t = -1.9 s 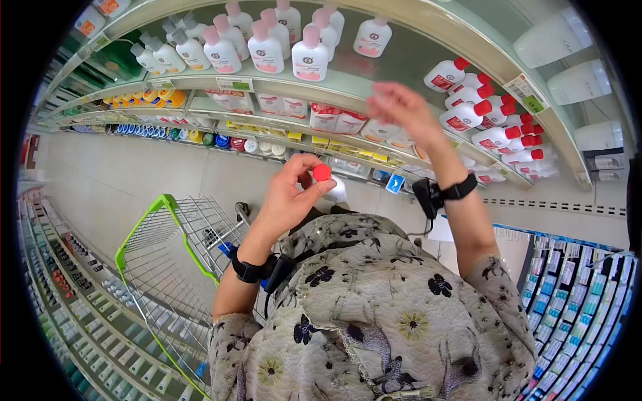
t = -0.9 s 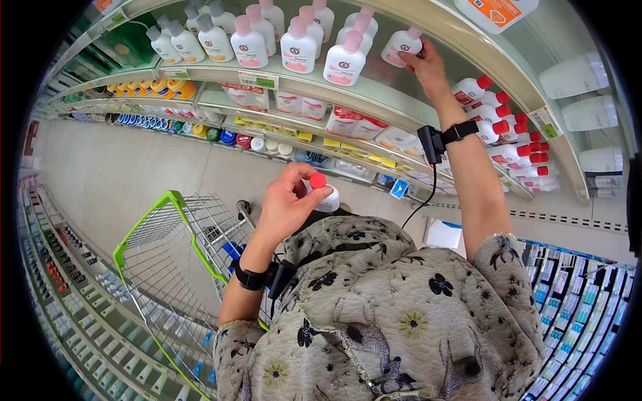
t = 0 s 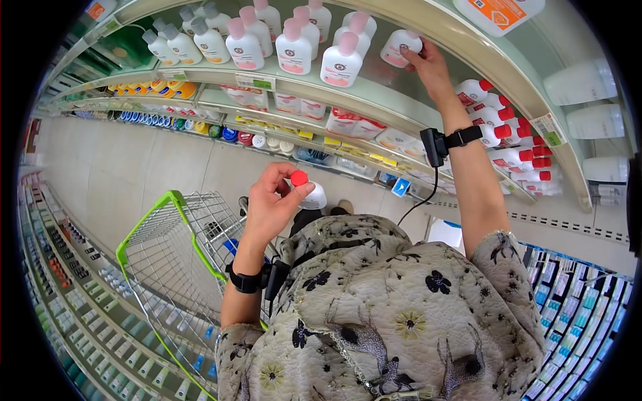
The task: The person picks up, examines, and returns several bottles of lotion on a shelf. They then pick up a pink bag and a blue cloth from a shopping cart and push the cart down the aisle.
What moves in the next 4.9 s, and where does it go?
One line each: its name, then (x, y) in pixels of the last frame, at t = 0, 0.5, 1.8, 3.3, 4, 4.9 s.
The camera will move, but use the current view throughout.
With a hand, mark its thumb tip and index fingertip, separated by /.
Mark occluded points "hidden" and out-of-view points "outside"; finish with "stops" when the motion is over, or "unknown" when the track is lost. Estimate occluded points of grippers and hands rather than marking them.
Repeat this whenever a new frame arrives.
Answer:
white lotion bottle with red cap: (310, 192) (306, 193) (386, 160) (426, 139) (445, 70) (437, 67)
left hand: (306, 184)/(295, 172) (299, 183)/(289, 171) (340, 147)/(331, 129) (400, 85)/(415, 90) (428, 48)/(423, 35) (429, 55)/(428, 47)
right hand: (400, 49)/(404, 37) (409, 34)/(412, 27) (430, 144)/(433, 128) (390, 159)/(382, 138) (430, 104)/(443, 92) (465, 133)/(486, 133)

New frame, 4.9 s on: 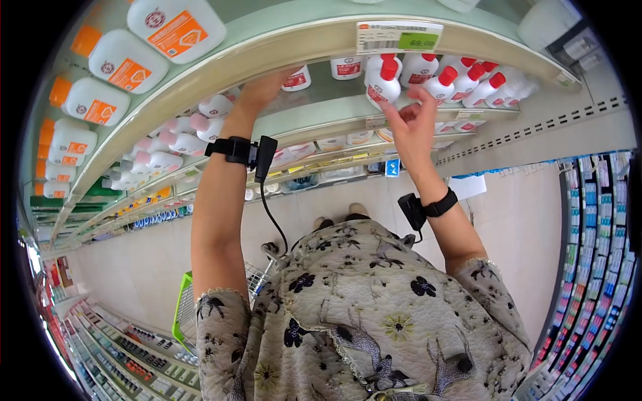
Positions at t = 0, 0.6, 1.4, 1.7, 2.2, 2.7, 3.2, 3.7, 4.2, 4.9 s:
white lotion bottle with red cap: (383, 86) (346, 84) (296, 93) (298, 96) stops
white lotion bottle with red cap: (377, 66) (377, 66) (378, 73) (359, 72) (330, 88) stops
white lotion bottle with red cap: (346, 67) (346, 67) (346, 67) (346, 67) (346, 67) (346, 67) (344, 66) (319, 70) (319, 69) hidden
white lotion bottle with red cap: (418, 69) (418, 69) (418, 69) (418, 69) (418, 69) hidden hidden hidden (373, 64) (363, 61)
left hand: (302, 59)/(302, 50) (297, 77)/(292, 60) (294, 80)/(282, 68) (294, 83)/(284, 70) (292, 87)/(285, 76) (242, 61)/(242, 59) (262, 55)/(254, 42) (249, 59)/(243, 46) (278, 60)/(274, 65) (280, 79)/(270, 70)
right hand: (383, 104)/(407, 88) (340, 93)/(347, 68) (381, 51)/(394, 54) (357, 59)/(373, 56) (318, 77)/(333, 66) (360, 39)/(362, 28) (338, 44)/(337, 30) (334, 44)/(333, 35) (369, 34)/(376, 19) (428, 74)/(440, 61)

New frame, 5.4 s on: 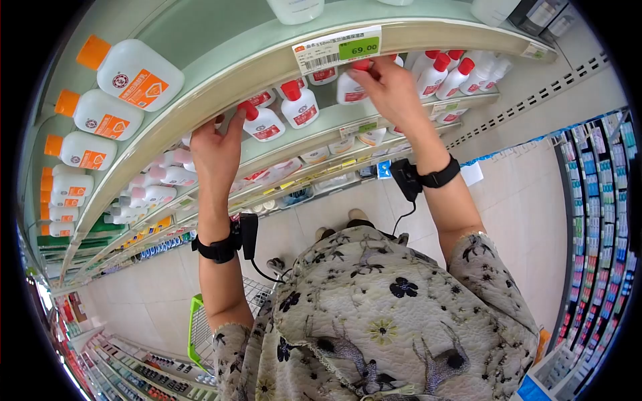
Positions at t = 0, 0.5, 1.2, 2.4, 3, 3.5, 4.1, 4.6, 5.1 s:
white lotion bottle with red cap: (352, 86) (329, 91) (256, 129) stops
white lotion bottle with red cap: (383, 70) (383, 70) (381, 74) (282, 115) stops
left hand: (242, 109)/(228, 102) (270, 104)/(255, 87) (301, 91)/(287, 75) (322, 75)/(307, 64) (310, 86)/(285, 72) (275, 134)/(265, 111) (236, 164)/(227, 152) (269, 192)/(262, 179) (352, 127)/(337, 102)
right hand: (350, 69)/(363, 59) (320, 74)/(334, 73) (376, 48)/(388, 52) (380, 37)/(380, 28) (349, 33)/(348, 22) (374, 46)/(375, 34) (422, 56)/(431, 45) (404, 64)/(405, 49) (390, 67)/(389, 55)

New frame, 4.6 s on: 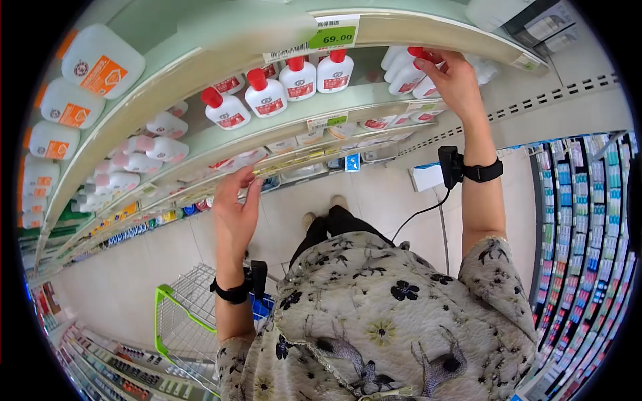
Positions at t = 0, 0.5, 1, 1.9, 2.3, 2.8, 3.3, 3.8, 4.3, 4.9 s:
white lotion bottle with red cap: (406, 77) (406, 77) (368, 82) hidden hidden hidden hidden (249, 93) hidden hidden
white lotion bottle with red cap: (426, 85) (426, 85) (426, 85) (426, 85) (426, 85) (426, 85) (426, 85) (307, 95) (310, 104) (312, 103)
white lotion bottle with red cap: hidden (417, 95) (424, 101) (375, 110) (373, 108) (358, 114) (353, 115) (349, 105) stops
left hand: (257, 180)/(249, 166) (357, 118)/(346, 88) (384, 88)/(365, 65) (314, 89)/(308, 77) (315, 89)/(300, 75) (308, 97)/(298, 83) (299, 104)/(293, 88) (291, 116)/(287, 89) (313, 109)/(307, 87) (313, 96)/(303, 80)
right hand: (418, 60)/(421, 46) (407, 62)/(407, 49) (412, 69)/(408, 55) (381, 89)/(378, 71) (382, 90)/(378, 74) (345, 70)/(346, 58) (334, 65)/(334, 57) (353, 49)/(350, 43) (322, 56)/(322, 48) (302, 61)/(300, 57)

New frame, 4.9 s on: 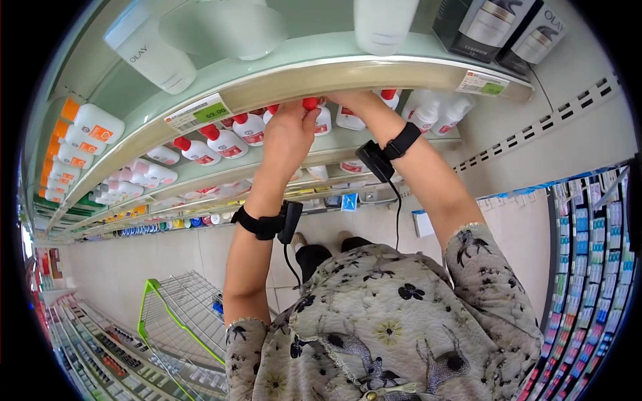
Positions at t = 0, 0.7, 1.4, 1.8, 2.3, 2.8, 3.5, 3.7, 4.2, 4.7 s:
white lotion bottle with red cap: (350, 118) (350, 118) (350, 137) (344, 165) (289, 209) (287, 205) (306, 207) (303, 202) (278, 202) (182, 186)
white lotion bottle with red cap: (387, 99) (387, 99) (387, 99) (387, 99) (387, 99) (384, 106) (363, 111) (355, 112) stops
left hand: (317, 112)/(308, 96) (322, 152)/(309, 123) (357, 147)/(337, 116) (354, 173)/(333, 151) (303, 216)/(282, 197) (299, 213)/(282, 200) (317, 216)/(300, 195) (314, 212)/(298, 193) (291, 210)/(271, 192) (195, 188)/(181, 172)
right hand: (309, 77)/(308, 73) (323, 65)/(322, 55) (348, 107)/(345, 96) (334, 112)/(341, 92) (323, 125)/(322, 106) (382, 110)/(406, 92) (350, 122)/(375, 90) (340, 125)/(366, 94) (295, 137)/(296, 98) (273, 108)/(277, 94)

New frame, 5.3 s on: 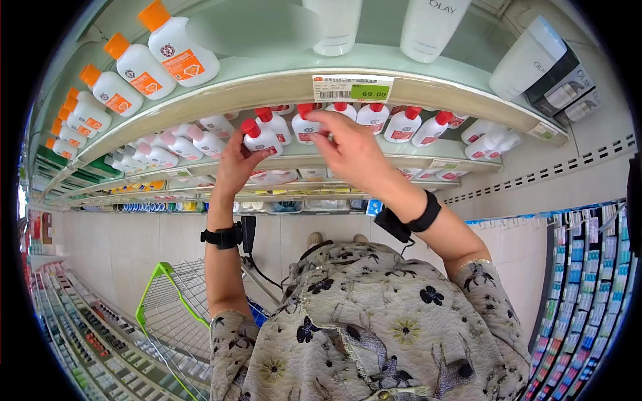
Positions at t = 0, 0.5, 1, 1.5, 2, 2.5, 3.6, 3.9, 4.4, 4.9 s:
white lotion bottle with red cap: (276, 125) (276, 125) (276, 125) (276, 125) (283, 119) hidden hidden (292, 118) stops
white lotion bottle with red cap: (261, 139) (267, 138) (264, 132) (279, 139) (280, 141) (275, 137) (283, 137) stops
left hand: (268, 149)/(255, 127) (269, 146)/(261, 124) (247, 147)/(251, 118) (258, 81)/(254, 76) (287, 102)/(284, 86) unknown
right hand: (314, 135)/(311, 112) (261, 108)/(264, 99) (263, 146)/(269, 119) (283, 148)/(283, 127) (286, 150)/(284, 130) (283, 146)/(280, 119) (310, 165)/(305, 137) (323, 171)/(320, 144) (342, 164)/(342, 138) (358, 165)/(361, 142)

